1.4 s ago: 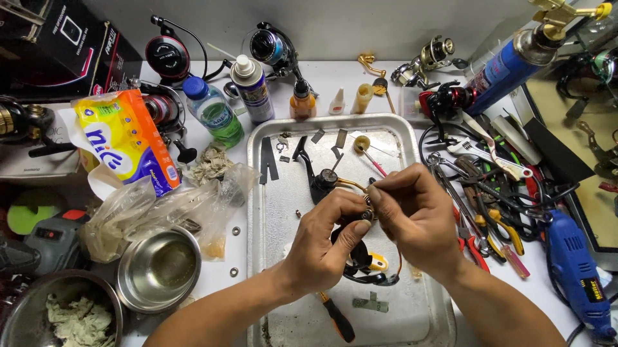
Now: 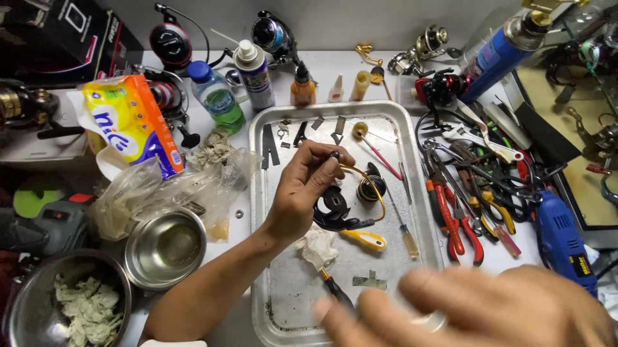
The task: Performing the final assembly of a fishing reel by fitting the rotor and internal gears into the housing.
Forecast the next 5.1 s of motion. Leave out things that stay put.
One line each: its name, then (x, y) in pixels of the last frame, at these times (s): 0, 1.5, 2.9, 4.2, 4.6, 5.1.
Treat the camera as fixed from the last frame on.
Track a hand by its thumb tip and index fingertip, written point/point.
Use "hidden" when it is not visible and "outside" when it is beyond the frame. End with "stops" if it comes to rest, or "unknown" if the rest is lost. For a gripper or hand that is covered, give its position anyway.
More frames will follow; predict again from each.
dark reel rotor with gold bail wire: (335, 204) (339, 189) (398, 181) (371, 181) (372, 192) (380, 200)
small piece of sandpaper: hidden (409, 140) (449, 120) (397, 156) (417, 162) (422, 160)
left hand: (334, 163)/(341, 159) (305, 134)/(351, 136) (399, 224)/(370, 98) (367, 202)/(388, 135) (363, 208)/(395, 143) (375, 226)/(397, 152)
right hand: (396, 335)/(353, 268) (420, 149)/(419, 139) (460, 126)/(469, 123) (408, 166)/(411, 144) (431, 175)/(426, 148) (436, 170)/(438, 149)

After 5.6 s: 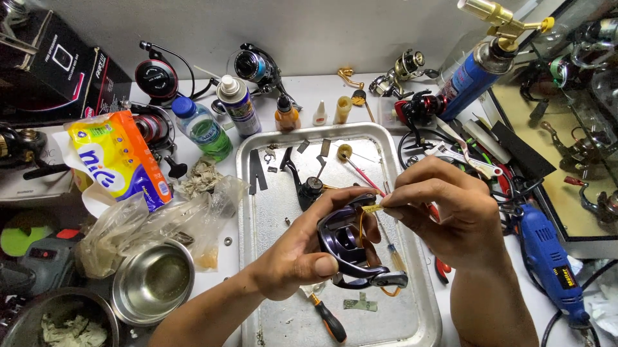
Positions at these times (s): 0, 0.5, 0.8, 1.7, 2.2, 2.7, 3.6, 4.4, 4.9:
left hand: (331, 262)/(373, 195) (329, 266)/(372, 197) (331, 264)/(373, 197) (336, 263)/(374, 196) (335, 260)/(374, 195) (336, 257)/(373, 197) (353, 275)/(372, 190) (338, 251)/(371, 192) (340, 252)/(371, 192)
right hand: (388, 207)/(389, 201) (389, 210)/(388, 204) (389, 209)/(389, 205) (390, 209)/(380, 203) (389, 211)/(375, 207) (390, 213)/(373, 208) (387, 213)/(385, 207) (396, 206)/(382, 192) (380, 217)/(373, 203)

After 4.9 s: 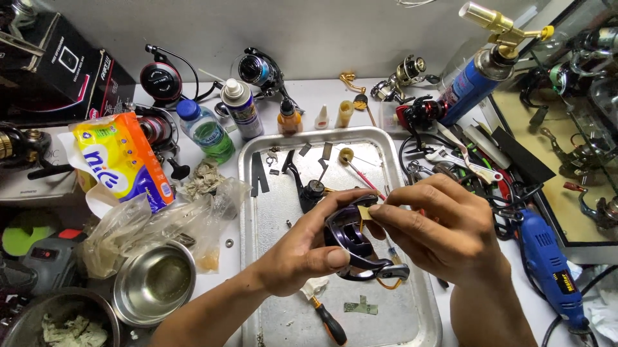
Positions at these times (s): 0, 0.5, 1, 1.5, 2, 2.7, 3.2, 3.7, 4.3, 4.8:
small piece of sandpaper: (366, 212) (375, 213) (373, 216) (368, 217) (382, 217) (378, 216) (380, 213) (379, 211) (375, 213) (390, 210)
left hand: (343, 253)/(374, 194) (350, 263)/(378, 195) (353, 266)/(378, 196) (357, 268)/(379, 197) (357, 272)/(380, 199) (354, 271)/(380, 199) (355, 268)/(380, 196) (354, 263)/(381, 195) (345, 255)/(377, 195) (346, 255)/(379, 197)
right hand: (383, 218)/(376, 205) (390, 221)/(384, 207) (393, 221)/(382, 207) (382, 223)/(378, 210) (399, 228)/(392, 212) (399, 222)/(388, 209) (400, 218)/(388, 206) (403, 214)/(391, 202) (398, 219)/(383, 206) (409, 214)/(392, 207)

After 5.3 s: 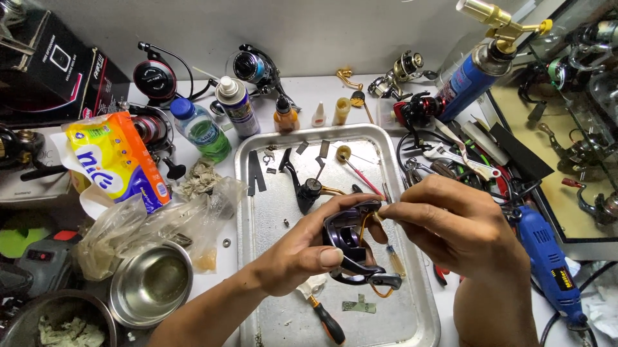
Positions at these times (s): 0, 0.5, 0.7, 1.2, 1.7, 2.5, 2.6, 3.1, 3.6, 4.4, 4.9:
dark reel rotor with gold bail wire: (350, 243) (346, 243) (345, 245) (348, 248) (340, 248) (355, 250) (357, 247) (345, 248) (349, 244) (382, 232) (391, 229)
small piece of sandpaper: (379, 214) (400, 213) (394, 218) (380, 220) (401, 216) (379, 219) (373, 215) (413, 206) (394, 195) (398, 194) (399, 196)
left hand: (338, 253)/(375, 198) (324, 245)/(380, 202) (324, 248)/(382, 204) (328, 254)/(381, 207) (313, 244)/(384, 204) (348, 272)/(379, 198) (349, 270)/(378, 197) (333, 270)/(378, 197) (351, 280)/(368, 183) (378, 261)/(359, 204) (365, 247)/(367, 183)
right hand: (401, 216)/(383, 207) (423, 213)/(408, 206) (411, 217)/(398, 212) (406, 222)/(390, 213) (416, 216)/(407, 208) (401, 223)/(386, 211) (398, 225)/(382, 211) (434, 206)/(423, 200) (401, 209)/(397, 199) (409, 200)/(403, 193) (396, 212)/(401, 204)

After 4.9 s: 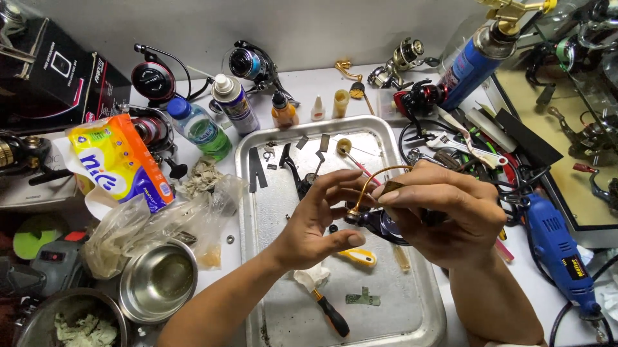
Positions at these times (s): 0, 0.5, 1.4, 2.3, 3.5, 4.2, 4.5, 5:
dark reel rotor with gold bail wire: (384, 222) (344, 228) (336, 202) (341, 200) (343, 197) stops
small piece of sandpaper: (390, 189) (359, 204) (308, 229) (307, 228) (305, 218) (309, 219) stops
left hand: (358, 241)/(361, 176) (328, 187)/(375, 189) (291, 184)/(350, 180) (308, 183)/(349, 177) (309, 173)/(355, 168) stops
right hand: (388, 204)/(392, 196) (339, 231)/(333, 214) (316, 228)/(309, 218) (314, 222)/(308, 216) (314, 216)/(308, 209) (315, 214)/(311, 210) (315, 217)/(311, 212) (318, 219)/(312, 211)

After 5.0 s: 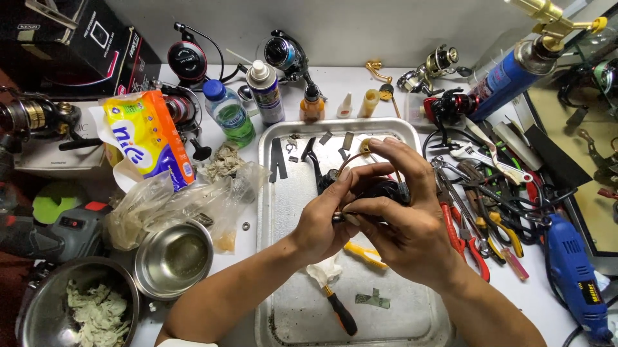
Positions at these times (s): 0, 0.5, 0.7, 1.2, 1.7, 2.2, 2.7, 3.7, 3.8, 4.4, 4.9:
dark reel rotor with gold bail wire: (380, 193) (378, 191) (378, 189) (378, 189) (368, 186) (361, 180) (365, 184) (369, 184) stops
small piece of sandpaper: (344, 214) (342, 210) (342, 210) (342, 210) (371, 207) (336, 208) (338, 210) hidden hidden hidden hidden
left hand: (347, 168)/(392, 167) (346, 167)/(390, 164) (345, 167)/(390, 163) (345, 167)/(391, 164) (332, 159)/(375, 153) (323, 165)/(364, 152) (331, 169)/(372, 159) (333, 168)/(374, 159) (332, 167)/(373, 158) (334, 165)/(378, 159) (336, 165)/(381, 161)
right hand: (353, 212)/(348, 204) (349, 206)/(344, 201) (349, 205)/(344, 201) (350, 204)/(346, 201) (389, 209)/(386, 199) (345, 216)/(344, 205) (347, 216)/(345, 207) (344, 219)/(345, 206) (346, 218)/(345, 207) stops

